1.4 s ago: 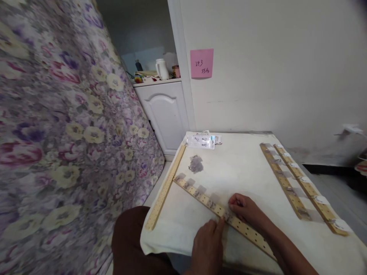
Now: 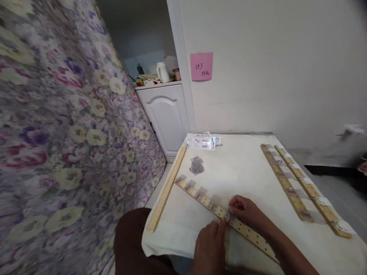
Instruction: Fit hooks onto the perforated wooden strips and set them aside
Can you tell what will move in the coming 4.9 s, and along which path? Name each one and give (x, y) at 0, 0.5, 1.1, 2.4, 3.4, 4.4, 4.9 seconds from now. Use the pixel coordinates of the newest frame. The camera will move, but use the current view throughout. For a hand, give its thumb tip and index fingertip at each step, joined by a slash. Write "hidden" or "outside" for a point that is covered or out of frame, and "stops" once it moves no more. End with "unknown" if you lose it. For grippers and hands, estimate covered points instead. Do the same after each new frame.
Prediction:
right hand: (231, 211)/(232, 209) (232, 216)/(231, 208) (231, 215)/(231, 208) (234, 222)/(229, 210) (233, 210)/(230, 206) (238, 194)/(240, 200) (243, 192)/(244, 195)

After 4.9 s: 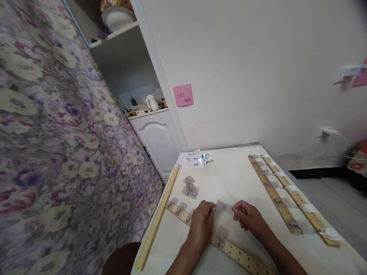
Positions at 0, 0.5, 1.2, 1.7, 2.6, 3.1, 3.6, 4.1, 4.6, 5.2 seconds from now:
clear adhesive hook: (221, 207) (223, 218) (223, 232) (225, 223) (231, 243) (238, 251) (240, 254) stops
left hand: (212, 211)/(218, 210) (222, 226)/(227, 218) (214, 226)/(213, 231) (218, 234)/(216, 236) (221, 238)/(220, 241) (218, 264)/(222, 271) (229, 273)/outside outside/(237, 272) outside/(238, 262) outside/(239, 263)
right hand: (232, 211)/(233, 214) (220, 217)/(224, 225) (226, 230)/(228, 231) (225, 223)/(224, 215) (228, 236)/(231, 237) (238, 238)/(240, 237) (243, 242)/(243, 241) (243, 242)/(246, 244) stops

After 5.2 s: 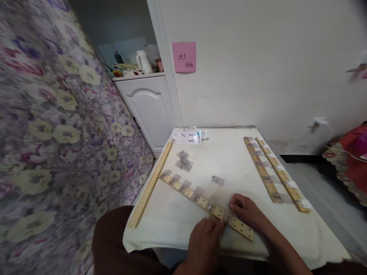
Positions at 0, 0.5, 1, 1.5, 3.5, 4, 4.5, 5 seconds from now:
clear adhesive hook: (218, 180) (218, 180) (218, 180) (218, 180) (218, 178) (254, 205) (255, 227) (256, 232)
left hand: (214, 238)/(225, 223) (214, 237)/(224, 223) (215, 237)/(225, 223) (213, 239)/(225, 223) (215, 235)/(224, 219) (211, 234)/(224, 219) (235, 256)/(243, 250) (235, 253)/(243, 241)
right hand: (232, 207)/(234, 209) (232, 206)/(233, 208) (232, 207)/(233, 208) (229, 214)/(232, 208) (224, 182)/(223, 180) (247, 199)/(243, 201) (247, 220)/(244, 219) (248, 218)/(245, 215)

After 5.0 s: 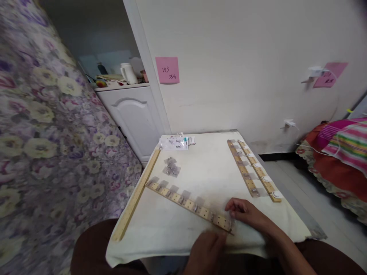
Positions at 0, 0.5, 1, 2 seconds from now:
left hand: (219, 251)/(226, 238) (218, 251)/(228, 232) stops
right hand: (230, 215)/(228, 212) (230, 216)/(227, 215) (230, 216)/(227, 213) (231, 222)/(227, 214)

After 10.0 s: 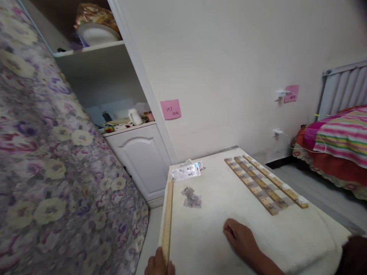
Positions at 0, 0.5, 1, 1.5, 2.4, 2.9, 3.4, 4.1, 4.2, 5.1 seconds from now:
bare perforated wooden strip: hidden hidden (199, 213) (220, 242) (218, 236) (220, 241) (221, 245) stops
clear adhesive hook: hidden hidden hidden hidden hidden hidden (197, 204) (191, 224) (185, 230) (166, 251)
right hand: (229, 231)/(227, 234) (207, 246)/(202, 233) (218, 239)/(212, 233) (241, 253)/(230, 243) (243, 238)/(235, 234) (240, 239)/(232, 230) (202, 208)/(199, 205) (193, 222)/(196, 226) (188, 229)/(190, 232) (171, 250)/(168, 248)

